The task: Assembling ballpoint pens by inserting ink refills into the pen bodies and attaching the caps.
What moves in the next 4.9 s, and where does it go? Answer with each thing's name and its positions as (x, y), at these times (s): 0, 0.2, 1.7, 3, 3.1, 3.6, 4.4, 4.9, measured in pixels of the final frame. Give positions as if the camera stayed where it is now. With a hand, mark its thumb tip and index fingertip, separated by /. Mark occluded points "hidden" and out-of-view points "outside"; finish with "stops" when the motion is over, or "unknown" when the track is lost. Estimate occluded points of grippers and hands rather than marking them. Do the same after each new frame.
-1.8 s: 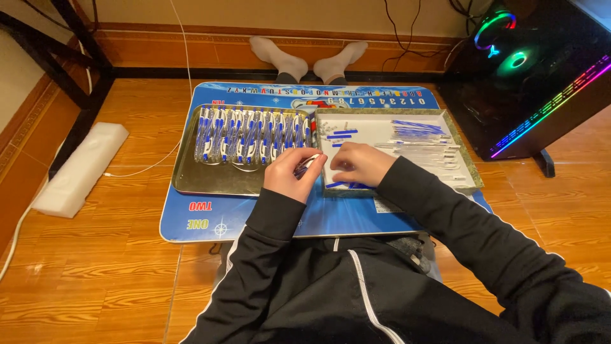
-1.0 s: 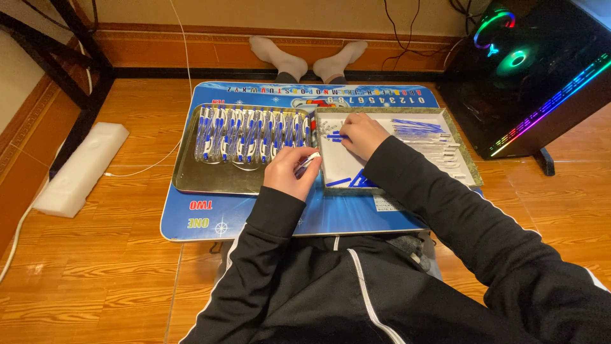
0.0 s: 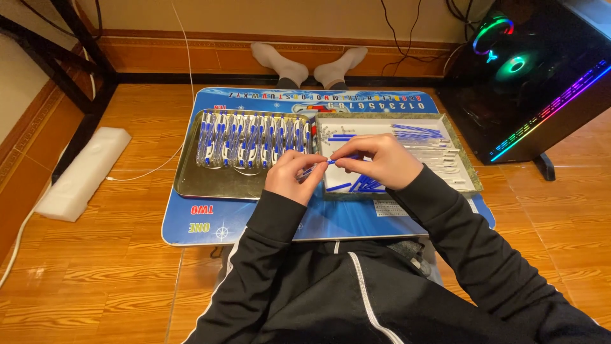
clear pen with white clip: (306, 172) (309, 174) (323, 153) (199, 134) stops
clear pen with white clip: hidden hidden hidden hidden hidden (420, 145) (404, 147) (335, 146)
blue pen plunger cap: (338, 161) (334, 163) (335, 137) hidden hidden hidden (198, 158) (198, 158)
left hand: (324, 165)/(325, 158) (327, 165)/(329, 162) (332, 148)/(332, 142) (199, 142)/(196, 139) (200, 142)/(197, 140) (238, 135)/(235, 136) (297, 155)/(298, 154) (323, 157)/(329, 144)
right hand: (341, 163)/(335, 160) (340, 165)/(333, 160) (369, 153)/(361, 149) (363, 161)/(355, 159) (362, 162)/(354, 160) (394, 163)/(394, 156) (405, 161)/(405, 156) (373, 133)/(368, 125)

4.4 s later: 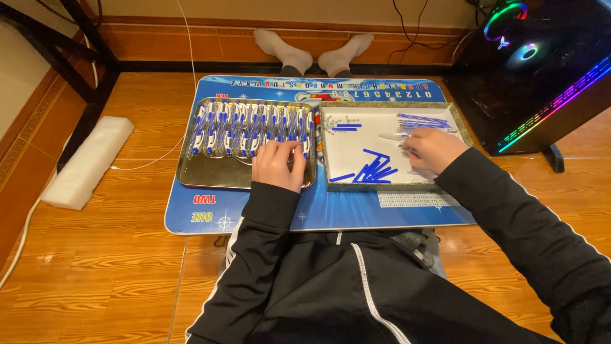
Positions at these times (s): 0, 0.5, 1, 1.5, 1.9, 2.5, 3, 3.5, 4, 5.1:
clear pen with white clip: (411, 140) (337, 139) (303, 133) (302, 134) (288, 155) (281, 141) (284, 145) (293, 150) (296, 157) (313, 172)
blue pen plunger cap: (349, 125) (349, 125) (349, 125) (349, 125) hidden hidden hidden (347, 123) (359, 118) (357, 140)
left hand: (298, 148)/(300, 148) (325, 151)/(331, 137) (301, 138)/(298, 131) (297, 139)/(295, 132) (269, 127)/(288, 141) (284, 128)/(290, 123) (290, 134)/(297, 130) (300, 139)/(305, 132) (312, 151)/(314, 143) (318, 148)/(324, 144)
right hand: (411, 154)/(411, 148) (377, 126)/(372, 117) (337, 184)/(332, 172) (333, 170)/(333, 167) (335, 138)/(333, 125) (339, 128)/(339, 124) (352, 124)/(349, 117) (343, 129)/(344, 126) (347, 128)/(351, 123) (328, 145)/(324, 138)

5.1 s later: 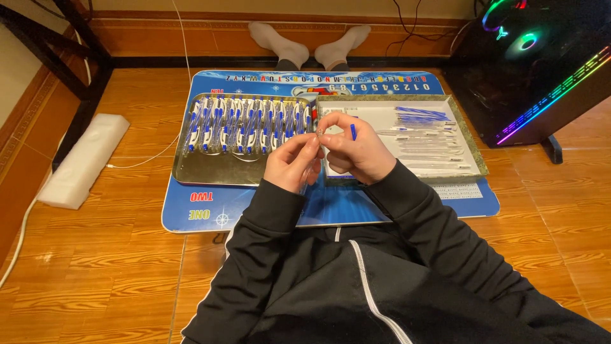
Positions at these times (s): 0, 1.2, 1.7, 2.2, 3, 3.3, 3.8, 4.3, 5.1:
clear pen with white clip: (309, 166) (311, 166) (294, 158) (296, 162) (315, 167) (323, 174) (320, 170) (320, 165) (317, 165)
blue pen plunger cap: (353, 132) hidden (366, 117) (357, 132) stops
small metal spring: (319, 135) (316, 135) (362, 207) (362, 207) (358, 202) (339, 173) (342, 159) (340, 154) hidden
left hand: (315, 142)/(320, 137) (320, 145)/(322, 141) (294, 135)/(300, 132) (296, 138)/(303, 135) (336, 166)/(336, 157) (335, 163)/(338, 160) stops
right hand: (324, 138)/(321, 131) (327, 128)/(316, 128) (367, 124)/(351, 111) (373, 213)/(371, 201) (357, 207)/(360, 201) (346, 181)/(343, 172) (351, 160)/(348, 156) (348, 158)/(339, 152) (431, 115)/(432, 115)

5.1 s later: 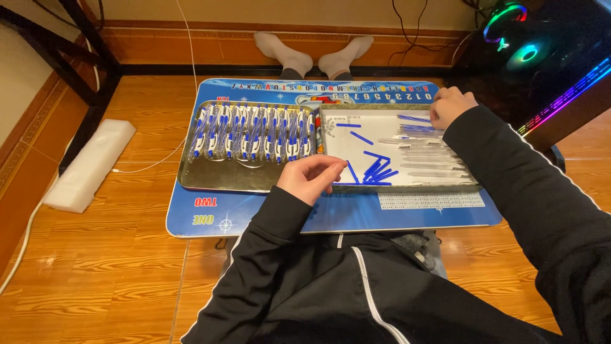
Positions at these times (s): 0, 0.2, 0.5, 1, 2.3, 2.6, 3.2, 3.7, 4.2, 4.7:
clear pen with white clip: (323, 171) (321, 171) (315, 167) (312, 170) (313, 172) (314, 170) (310, 168) (308, 168) (305, 157) (325, 139)
thin blue ink refill: (423, 118) (423, 118) (406, 85) (353, 148) (314, 171) (314, 170) hidden hidden hidden hidden
left hand: (342, 167)/(345, 163) (340, 166)/(343, 163) (334, 162)/(338, 156) (330, 163)/(336, 158) (329, 165)/(332, 164) (329, 166)/(333, 162) (326, 161)/(329, 158) (325, 163)/(327, 159) (325, 152)/(325, 144) (346, 135)/(347, 128)
right hand: (434, 122)/(435, 122) (437, 122)/(439, 122) (423, 104)/(426, 98) (383, 133)/(379, 131) (340, 138)/(333, 129) (326, 140)/(325, 132) (348, 128)/(343, 123) (351, 132)/(352, 127) (358, 132)/(357, 123) (372, 130)/(368, 123)

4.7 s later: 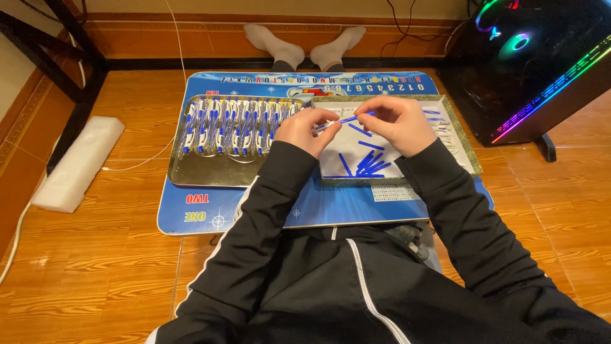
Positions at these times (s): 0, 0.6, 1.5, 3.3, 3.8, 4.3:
clear pen with white clip: (315, 130) (319, 133) (322, 111) (300, 84) (294, 93) (252, 110)
blue pen plunger cap: (349, 119) (348, 119) (337, 103) (307, 80) (305, 82) hidden
left hand: (336, 126)/(337, 118) (339, 129)/(340, 123) (340, 110)/(334, 103) (314, 90)/(305, 68) (299, 88)/(297, 89) (266, 111)/(257, 107)
right hand: (362, 120)/(358, 113) (361, 111)/(356, 107) (351, 101)/(341, 102) unknown

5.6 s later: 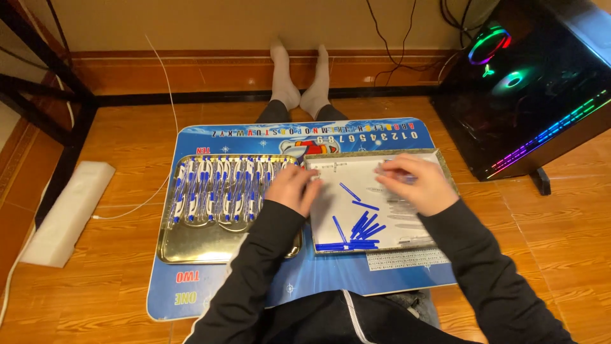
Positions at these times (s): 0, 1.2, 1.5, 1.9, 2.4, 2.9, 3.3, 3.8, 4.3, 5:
clear pen barrel with white clip: (393, 175) (316, 146) (302, 144) (294, 182) (313, 197) (315, 215) (313, 216) (313, 211) (309, 213) (278, 206)
small metal spring: hidden (329, 161) (333, 151) (340, 160) (334, 196) (332, 209) (330, 209) (325, 203) hidden hidden
left hand: (319, 183)/(316, 175) (308, 164)/(309, 149) (299, 164)/(304, 144) (313, 173)/(310, 173) (326, 198)/(321, 192) (333, 214)/(332, 207) (330, 211)/(334, 206) (325, 207)/(331, 203) (328, 210)/(331, 205) (293, 202)/(294, 198)
right hand: (378, 182)/(379, 170) (332, 164)/(331, 164) (340, 164)/(336, 155) (346, 174)/(341, 159) (343, 200)/(340, 189) (333, 211)/(331, 201) (331, 207)/(331, 198) (331, 210)/(329, 201) (400, 163)/(402, 160) (404, 160)/(404, 154)

